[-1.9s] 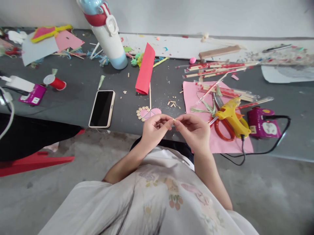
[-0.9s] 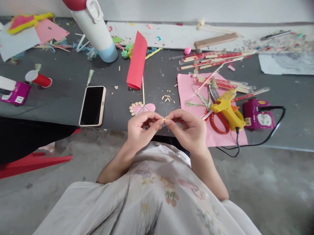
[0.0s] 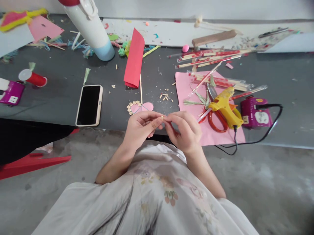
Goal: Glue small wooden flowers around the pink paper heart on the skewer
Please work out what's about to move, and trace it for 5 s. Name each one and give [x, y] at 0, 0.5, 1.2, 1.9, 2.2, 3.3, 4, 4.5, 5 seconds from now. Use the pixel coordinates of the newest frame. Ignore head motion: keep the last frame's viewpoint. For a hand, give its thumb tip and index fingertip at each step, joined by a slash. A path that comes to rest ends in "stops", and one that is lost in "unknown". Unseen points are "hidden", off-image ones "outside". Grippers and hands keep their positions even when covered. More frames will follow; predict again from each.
small wooden flower: [163, 117] [160, 119] [157, 118] [120, 103] [153, 113] [161, 118] [162, 122] [164, 125] [164, 124]
left hand: [165, 118]/[164, 118] [164, 121]/[161, 121] [159, 118]/[156, 121] [123, 102]/[122, 103] [153, 114]/[151, 115] [165, 118]/[160, 120] [167, 122]/[161, 124] [168, 127]/[164, 127] [169, 127]/[163, 126]
right hand: [166, 124]/[161, 119] [168, 122]/[157, 119] [181, 117]/[178, 118] [243, 113]/[240, 114] [195, 122]/[190, 122] [166, 117]/[163, 118] [167, 127]/[164, 120] [166, 126]/[162, 123] [166, 125]/[162, 123]

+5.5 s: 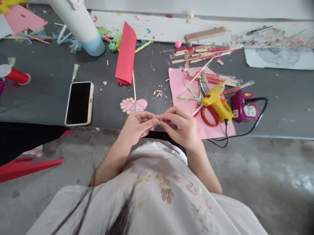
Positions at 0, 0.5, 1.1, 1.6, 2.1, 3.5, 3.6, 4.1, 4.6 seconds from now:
small wooden flower: [158, 119] [155, 113] [162, 112] [164, 110] [164, 109] [163, 112] [163, 112] [163, 112] [158, 107]
yellow hot glue gun: [216, 101] [216, 101] [216, 98] [241, 100] [214, 125] [202, 129] [202, 129] [203, 129] [222, 120]
left hand: [162, 119]/[156, 121] [158, 113]/[152, 116] [165, 114]/[160, 115] [168, 110]/[161, 113] [169, 110]/[161, 114] [167, 114]/[161, 114] [167, 114]/[161, 114] [166, 115]/[161, 114] [159, 108]/[157, 109]
right hand: [162, 121]/[156, 117] [183, 116]/[181, 119] [211, 106]/[219, 100] [225, 110]/[221, 105] [203, 138]/[191, 132] [196, 142]/[187, 142] [196, 142]/[187, 142] [196, 142]/[186, 141] [205, 129]/[200, 124]

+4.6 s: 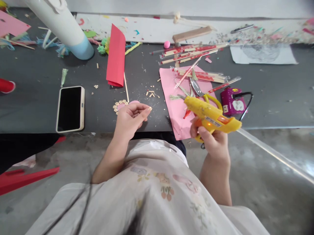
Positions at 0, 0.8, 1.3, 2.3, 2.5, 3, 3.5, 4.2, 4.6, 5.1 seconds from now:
small wooden flower: [150, 108] [141, 105] [135, 104] [138, 104] [149, 103] [161, 110] [161, 112] [165, 111] [162, 114] [161, 113]
yellow hot glue gun: [211, 116] [206, 96] [207, 98] stops
tiny cut wooden stick piece: hidden hidden hidden [156, 88] [161, 95] [164, 109] [163, 112] hidden hidden hidden
left hand: [151, 109]/[149, 110] [143, 106]/[140, 107] [138, 105]/[135, 108] [139, 104]/[138, 107] [150, 103]/[149, 105] [164, 110]/[159, 112] [165, 112]/[159, 115] [164, 114]/[161, 109] [162, 117]/[161, 111] [161, 114]/[159, 111]
right hand: [197, 127]/[192, 122] [206, 105]/[214, 97] [161, 82]/[160, 84] [154, 89]/[156, 90] [158, 97]/[161, 98] [167, 111]/[164, 111] [168, 112]/[163, 114] [167, 113]/[167, 113] [163, 114]/[164, 116] [163, 114]/[162, 115]

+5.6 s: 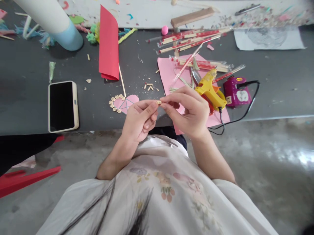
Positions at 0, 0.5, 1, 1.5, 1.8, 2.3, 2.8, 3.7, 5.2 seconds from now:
small wooden flower: [159, 102] [159, 105] [163, 102] [162, 104] [161, 105] [163, 101] [162, 101] [184, 87] [167, 110]
left hand: [163, 100]/[158, 110] [163, 103]/[155, 112] [156, 100]/[158, 103] [159, 107]/[160, 102] [159, 107]/[160, 107] [147, 98]/[145, 105] [159, 107]/[157, 103] [154, 121]/[155, 123] [167, 110]/[166, 109]
right hand: [164, 105]/[160, 103] [162, 106]/[159, 107] [165, 103]/[163, 103] [162, 106]/[162, 106] [160, 106]/[160, 107] [162, 102]/[162, 105] [161, 102]/[161, 105] [183, 87]/[183, 91] [169, 111]/[168, 112]

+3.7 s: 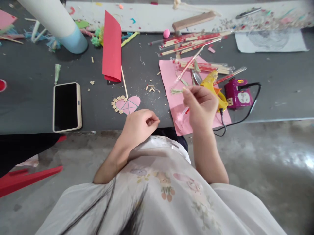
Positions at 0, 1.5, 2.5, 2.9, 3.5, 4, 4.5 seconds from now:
small wooden flower: [184, 89] [168, 111] [166, 109] stops
left hand: [155, 122]/[156, 124] [168, 111]/[167, 110] [167, 109]/[168, 107] [167, 110]/[170, 105] [163, 111]/[165, 111] [163, 111]/[165, 109] [166, 111]/[164, 111]
right hand: [183, 89]/[183, 93] [170, 112]/[168, 113] [166, 109]/[167, 109] stops

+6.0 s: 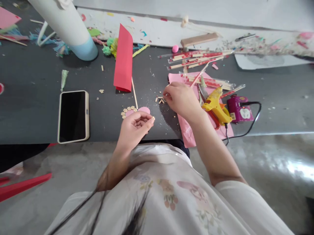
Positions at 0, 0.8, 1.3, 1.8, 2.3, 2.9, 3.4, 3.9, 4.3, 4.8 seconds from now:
small wooden flower: [154, 118] [147, 120] [156, 123] [162, 123] [171, 124] [176, 124] [182, 121] [182, 124] [177, 122] [174, 119]
yellow hot glue gun: [217, 106] [217, 106] [217, 106] [215, 103] [215, 103] [222, 107] [230, 131] [225, 139] [216, 135] [208, 137]
left hand: [157, 120]/[152, 122] [149, 120]/[146, 122] [158, 124]/[155, 125] [164, 124]/[160, 124] [175, 126]/[168, 126] [181, 125]/[174, 125] [187, 123]/[177, 123] [185, 125]/[178, 124] [181, 123]/[173, 123] [178, 122]/[170, 120]
right hand: [167, 95]/[164, 98] [169, 93]/[165, 95] [168, 111]/[167, 112] [217, 114]/[221, 107] [214, 113]/[220, 104] [220, 117]/[223, 107] [217, 138]/[213, 132] [216, 147]/[204, 144] [209, 145]/[196, 141] [203, 147]/[192, 146]

